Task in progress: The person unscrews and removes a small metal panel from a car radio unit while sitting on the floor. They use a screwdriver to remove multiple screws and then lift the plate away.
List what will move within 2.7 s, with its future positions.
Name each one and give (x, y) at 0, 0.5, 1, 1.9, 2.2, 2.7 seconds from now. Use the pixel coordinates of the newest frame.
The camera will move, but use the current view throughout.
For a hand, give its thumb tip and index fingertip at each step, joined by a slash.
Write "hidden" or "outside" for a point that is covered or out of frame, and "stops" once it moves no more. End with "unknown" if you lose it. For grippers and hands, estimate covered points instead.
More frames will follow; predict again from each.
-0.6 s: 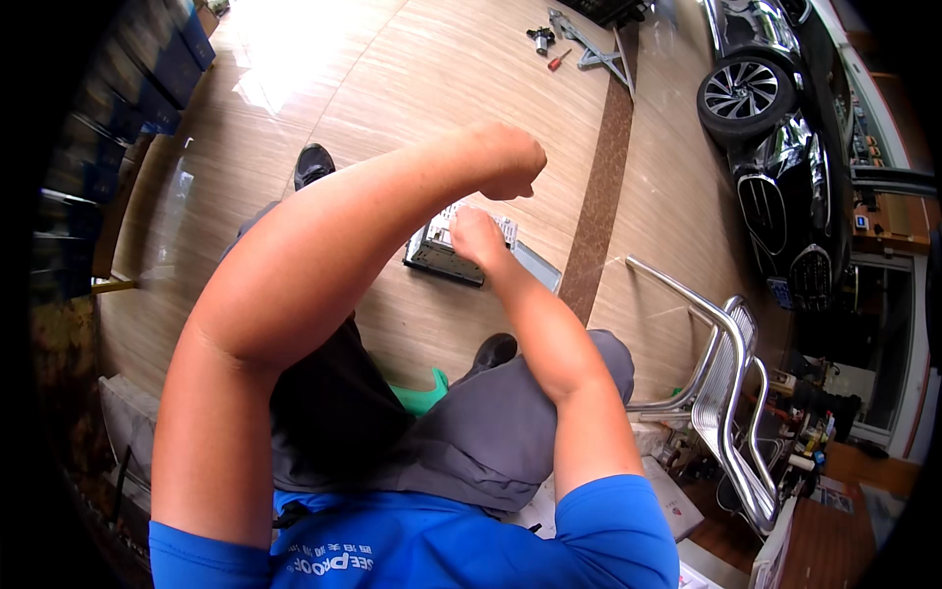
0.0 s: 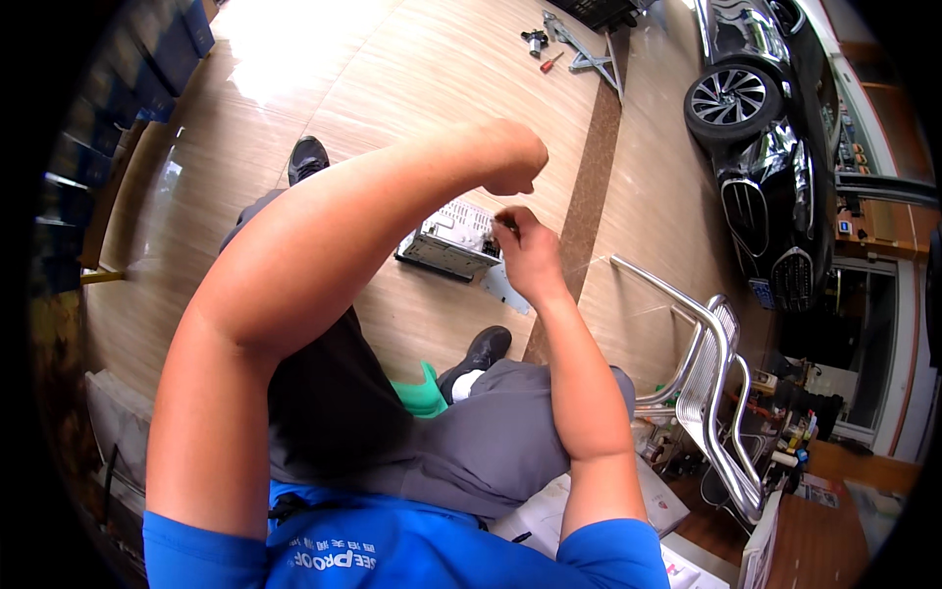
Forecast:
black-handled screwdriver: (506, 222) (480, 217) (473, 212) (470, 212) stops
left hand: (520, 189)/(511, 170) (478, 189)/(476, 170) (486, 200)/(479, 184) stops
right hand: (499, 223)/(500, 216) (480, 222)/(479, 209) (467, 217)/(466, 210) stops

